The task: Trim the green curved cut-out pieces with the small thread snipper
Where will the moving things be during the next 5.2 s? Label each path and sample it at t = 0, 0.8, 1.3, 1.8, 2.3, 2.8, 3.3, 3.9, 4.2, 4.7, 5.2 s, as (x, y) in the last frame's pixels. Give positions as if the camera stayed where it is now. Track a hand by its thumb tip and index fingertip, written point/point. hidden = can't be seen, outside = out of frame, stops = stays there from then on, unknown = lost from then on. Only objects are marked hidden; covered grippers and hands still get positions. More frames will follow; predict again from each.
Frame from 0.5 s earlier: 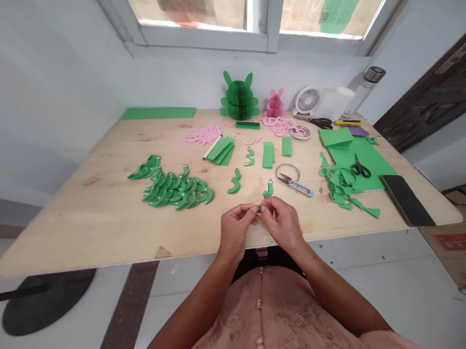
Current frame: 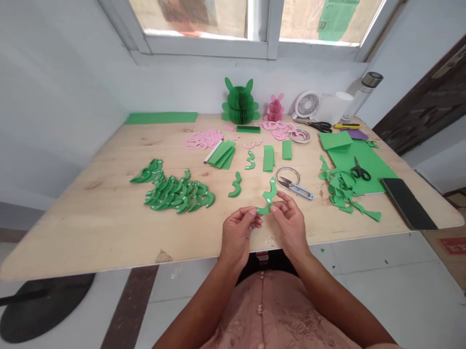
green curved paper cut-out with tape dots: (269, 198) (264, 198) (187, 201) (172, 201) hidden hidden hidden hidden hidden hidden hidden
green curved paper cut-out: (237, 185) (237, 185) (237, 185) (237, 185) (237, 185) (237, 182) (243, 191) (269, 213) (270, 218) (269, 211) (263, 205)
left hand: (257, 212)/(257, 213) (259, 213)/(259, 218) (182, 211)/(182, 214) (167, 212)/(163, 207) (170, 208)/(171, 201) (238, 196)/(239, 181) (239, 201)/(242, 186) (265, 230)/(270, 209) (269, 243)/(274, 218) (269, 227)/(272, 206) (261, 214)/(261, 198)
right hand: (273, 207)/(277, 193) (264, 208)/(266, 201) (259, 215)/(259, 204) (259, 216)/(259, 205) (259, 218)/(257, 207) (259, 219)/(255, 210) (262, 216)/(258, 207) (275, 206)/(277, 192) (273, 213)/(277, 198) (272, 206)/(275, 192) (269, 200)/(266, 188)

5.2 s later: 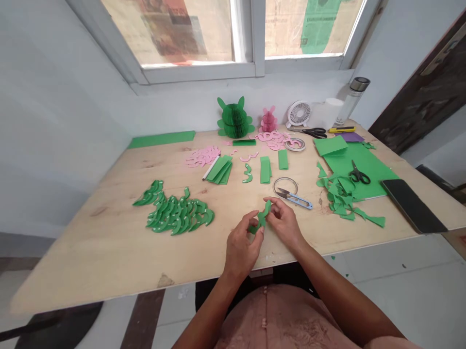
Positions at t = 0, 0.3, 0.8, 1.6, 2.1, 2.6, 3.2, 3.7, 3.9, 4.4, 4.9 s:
green curved paper cut-out: (261, 218) (262, 218) (262, 218) (263, 218) (264, 219) (264, 224) (265, 225) stops
left hand: (259, 229)/(258, 212) (258, 228)/(260, 213) (259, 228)/(256, 211) (261, 257)/(265, 255) (261, 260)/(259, 266) (262, 222)/(263, 223) (262, 225)/(260, 231) (263, 226)/(264, 230) (264, 229)/(264, 234) (265, 229)/(265, 232) (261, 229)/(263, 222)
right hand: (266, 214)/(263, 201) (266, 211)/(263, 202) (266, 214)/(262, 204) (266, 213)/(263, 203) (267, 214)/(263, 204) (265, 215)/(262, 207) (265, 212)/(265, 216) (267, 210)/(266, 214) (267, 212)/(267, 216) (266, 211)/(266, 216) (267, 209)/(265, 213)

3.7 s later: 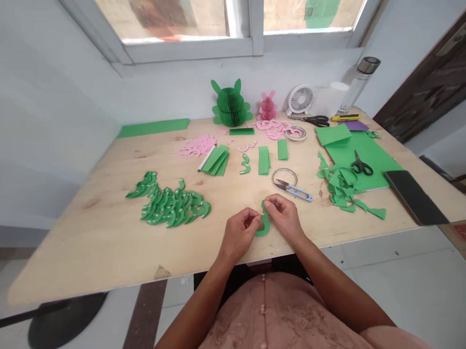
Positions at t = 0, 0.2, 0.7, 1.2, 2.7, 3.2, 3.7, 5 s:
left hand: (261, 219)/(262, 223) (262, 222)/(262, 227) (262, 222)/(262, 225) (259, 222)/(261, 215) (265, 228)/(266, 214) (261, 226)/(262, 213) (255, 224)/(257, 212) (246, 223)/(250, 211)
right hand: (265, 203)/(264, 207) (265, 204)/(265, 209) (264, 204)/(264, 209) (265, 202)/(263, 206) (276, 200)/(268, 192) (275, 202)/(267, 192) (271, 204)/(263, 193) (266, 207)/(260, 193)

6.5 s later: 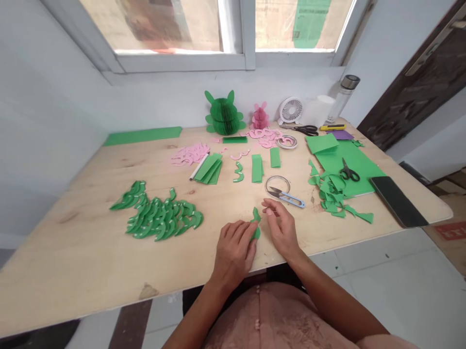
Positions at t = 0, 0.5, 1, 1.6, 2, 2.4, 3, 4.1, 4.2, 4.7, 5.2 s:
light blue thread snipper: (288, 198) (287, 197) (293, 190) (306, 183) (306, 189) (303, 190) (305, 193) (295, 193) stops
thin roll of tape: (277, 186) (277, 186) (277, 186) (280, 183) (282, 178) (283, 181) (281, 179) stops
left hand: (253, 240)/(259, 225) (249, 239)/(255, 226) (260, 209)/(265, 203) (278, 194)/(280, 197) (282, 192)/(283, 195) (283, 196)/(284, 198) (282, 193)/(288, 192) (278, 189)/(283, 185) stops
right hand: (269, 212)/(263, 201) (289, 201)/(288, 193) (292, 195)/(292, 188) (304, 188)/(303, 183) (298, 189)/(298, 186) (294, 191)/(295, 192) (294, 194)/(296, 198) (292, 194)/(283, 193) stops

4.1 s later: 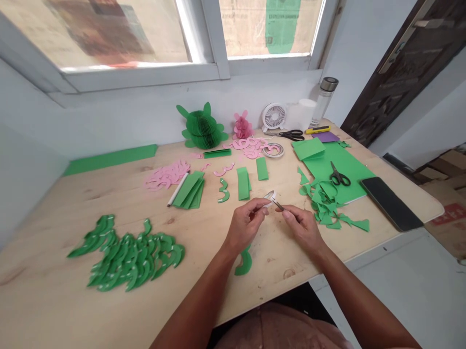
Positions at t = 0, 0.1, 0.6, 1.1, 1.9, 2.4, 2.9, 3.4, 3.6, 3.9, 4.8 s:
light blue thread snipper: (286, 211) (287, 212) (288, 211) (286, 211) (287, 211) (289, 207) (287, 211) (279, 215) (279, 217) stops
left hand: (267, 211)/(272, 203) (267, 211)/(272, 204) (266, 211)/(272, 204) (268, 212)/(272, 204) (269, 213)/(274, 206) (267, 213)/(274, 206) (268, 222)/(280, 216) (261, 205)/(265, 202) (263, 208)/(268, 203) (262, 210)/(269, 207) (262, 212)/(267, 211)
right hand: (283, 214)/(274, 212) (283, 213)/(274, 212) (283, 213)/(277, 215) (281, 215)/(276, 211) (282, 215)/(275, 210) (284, 213)/(280, 208) (280, 215)/(280, 208) (276, 220)/(276, 213) stops

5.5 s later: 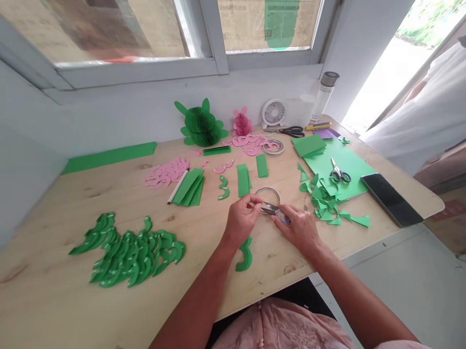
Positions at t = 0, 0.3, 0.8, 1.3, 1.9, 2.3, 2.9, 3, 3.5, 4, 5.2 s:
light blue thread snipper: (279, 214) (282, 212) (284, 209) (284, 212) (289, 217) stops
left hand: (260, 205)/(264, 204) (257, 201)/(258, 200) (260, 201)/(260, 198) (257, 230)/(256, 228) (256, 240)/(255, 238) (256, 241)/(255, 240) (246, 262)/(241, 250) (249, 265)/(243, 244) (236, 258)/(238, 242) (240, 264)/(240, 247) (246, 253)/(245, 248)
right hand: (274, 217)/(276, 213) (276, 213)/(280, 209) (280, 212)/(282, 207) (279, 217)/(274, 215) (259, 237)/(256, 237) (259, 236)/(258, 241) (264, 239)/(264, 241) (265, 240)/(264, 242) (261, 239)/(259, 226) (252, 241)/(254, 213) (249, 250)/(248, 224)

